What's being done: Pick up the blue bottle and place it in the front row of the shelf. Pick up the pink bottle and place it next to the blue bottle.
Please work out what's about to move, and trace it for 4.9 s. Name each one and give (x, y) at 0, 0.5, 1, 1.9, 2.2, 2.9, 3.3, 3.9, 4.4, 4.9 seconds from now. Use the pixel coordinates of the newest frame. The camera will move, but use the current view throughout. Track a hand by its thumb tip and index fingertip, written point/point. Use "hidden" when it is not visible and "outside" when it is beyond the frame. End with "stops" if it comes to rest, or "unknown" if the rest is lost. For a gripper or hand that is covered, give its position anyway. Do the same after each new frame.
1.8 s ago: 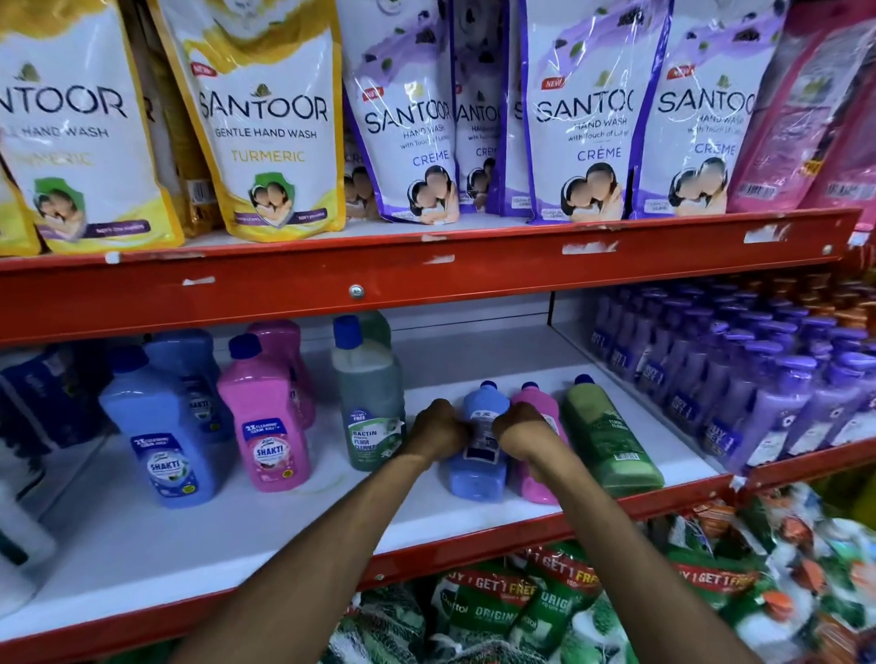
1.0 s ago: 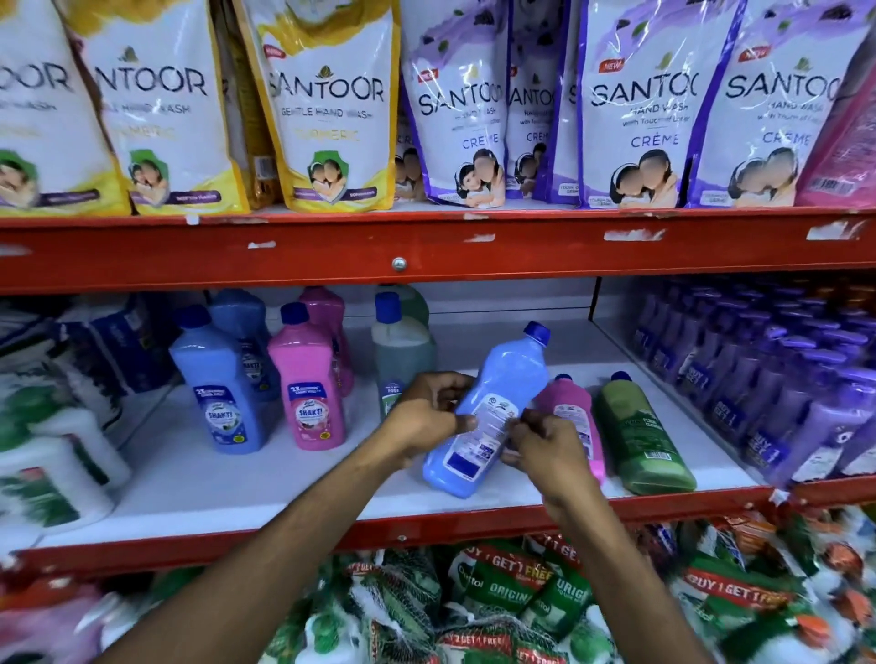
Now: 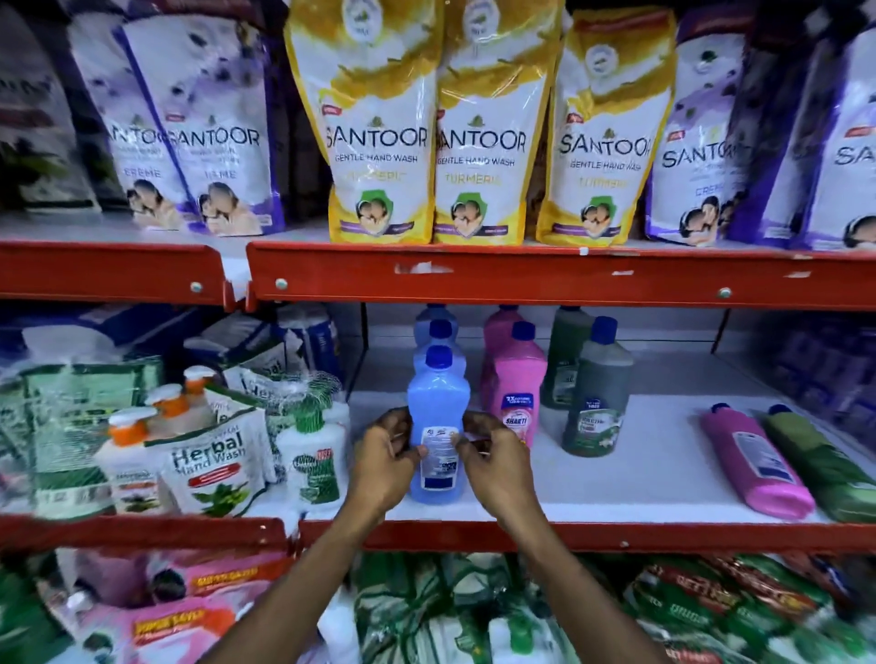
left hand: (425, 449)/(424, 414) (403, 456)/(419, 429) (406, 455)/(409, 440) (429, 477)/(423, 442) (429, 486)/(427, 451) (429, 495)/(428, 460) (417, 481)/(393, 439) (640, 483)/(635, 423) (730, 444)/(723, 456) (752, 441)/(751, 444)
right hand: (458, 437)/(459, 417) (459, 463)/(461, 449) (427, 477)/(433, 427) (461, 478)/(458, 442) (463, 485)/(460, 459) (461, 492)/(465, 469) (480, 487)/(486, 448) (720, 482)/(751, 427) (803, 465)/(801, 485) (793, 463)/(775, 464)

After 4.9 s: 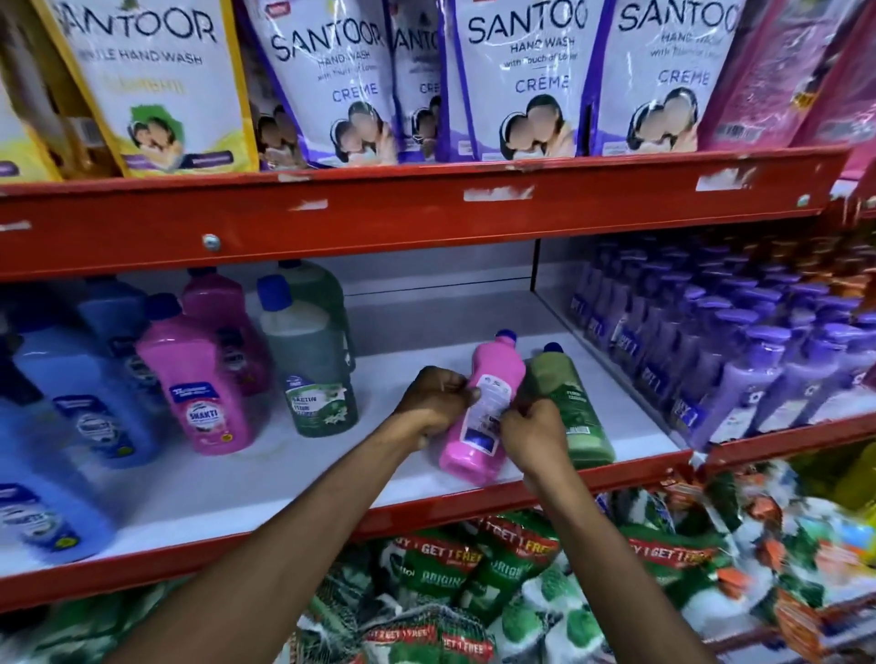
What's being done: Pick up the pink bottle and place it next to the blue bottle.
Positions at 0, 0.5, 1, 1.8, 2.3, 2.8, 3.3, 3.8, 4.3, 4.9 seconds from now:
pink cleaner bottle: (483, 409) (324, 404) (161, 435) (167, 442) (167, 446) (172, 440) (173, 440) (171, 445) (167, 447) (153, 452)
left hand: (478, 396)/(479, 399) (303, 425)/(307, 385) (144, 468)/(151, 422) (139, 479)/(139, 437) (126, 489)/(141, 478) (183, 500)/(152, 467) (177, 503)/(152, 471) (171, 512)/(151, 477) (170, 515)/(152, 469) (311, 499)/(312, 427)
right hand: (504, 417)/(494, 419) (345, 425)/(346, 398) (198, 458)/(195, 423) (218, 457)/(223, 440) (236, 472)/(202, 429) (214, 491)/(213, 437) (207, 496)/(212, 453) (206, 503)/(212, 464) (199, 506)/(212, 463) (423, 457)/(417, 407)

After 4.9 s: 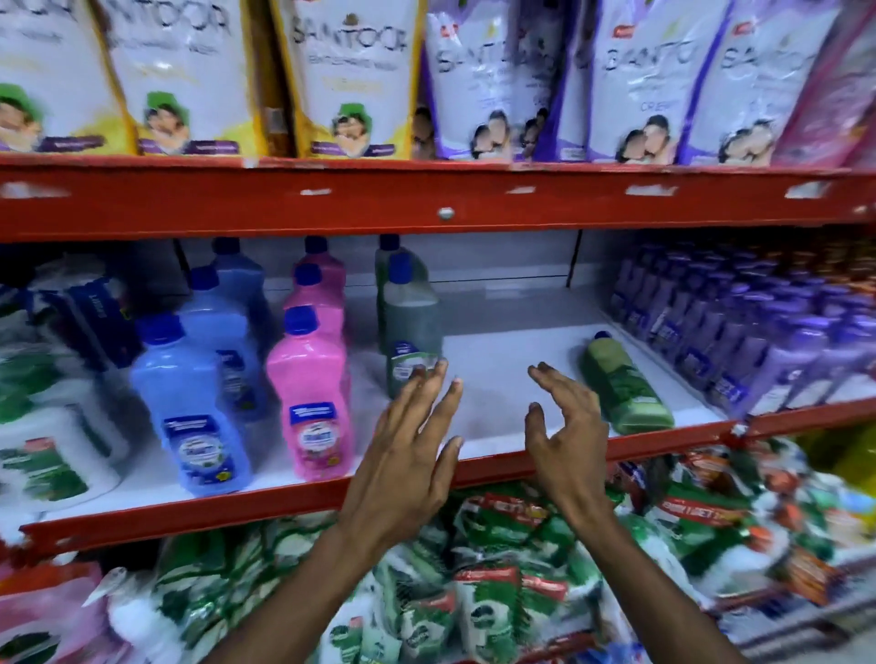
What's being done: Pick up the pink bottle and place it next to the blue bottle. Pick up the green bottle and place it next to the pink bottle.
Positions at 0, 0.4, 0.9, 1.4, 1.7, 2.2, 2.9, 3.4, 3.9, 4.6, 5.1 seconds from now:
green floor cleaner bottle: (624, 383) (626, 383) (610, 375) (479, 365) (440, 372) (442, 377) (435, 374) (426, 376) (423, 379) (430, 382) (430, 382)
left hand: (457, 436)/(457, 378) (600, 379)/(596, 383) (604, 377)/(593, 382) (472, 395)/(464, 364) (432, 407)/(416, 368) (424, 420)/(411, 374) (384, 416)/(412, 397) (416, 426)/(408, 385) (426, 435)/(405, 407) (423, 448)/(396, 409) (303, 466)/(280, 433)
right hand: (536, 409)/(531, 368) (657, 383)/(656, 375) (641, 392)/(643, 396) (502, 401)/(502, 370) (463, 408)/(467, 375) (463, 415)/(476, 387) (434, 432)/(442, 369) (451, 417)/(445, 376) (452, 433)/(445, 402) (466, 431)/(477, 393) (347, 463)/(363, 419)

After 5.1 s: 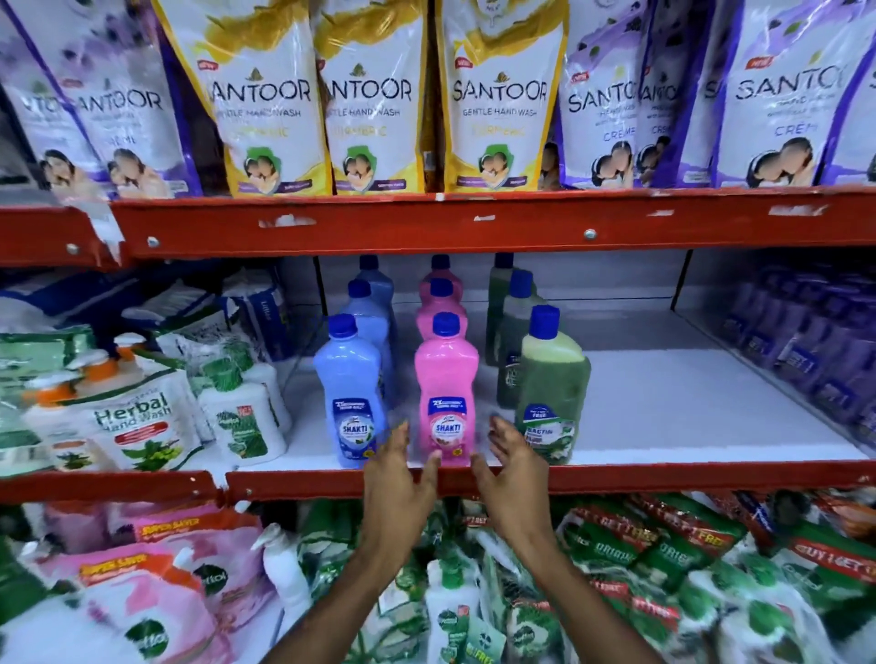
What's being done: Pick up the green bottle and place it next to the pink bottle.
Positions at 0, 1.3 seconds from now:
left hand: (437, 451)/(416, 421) (348, 447)/(338, 421)
right hand: (473, 454)/(486, 417) (376, 454)/(374, 429)

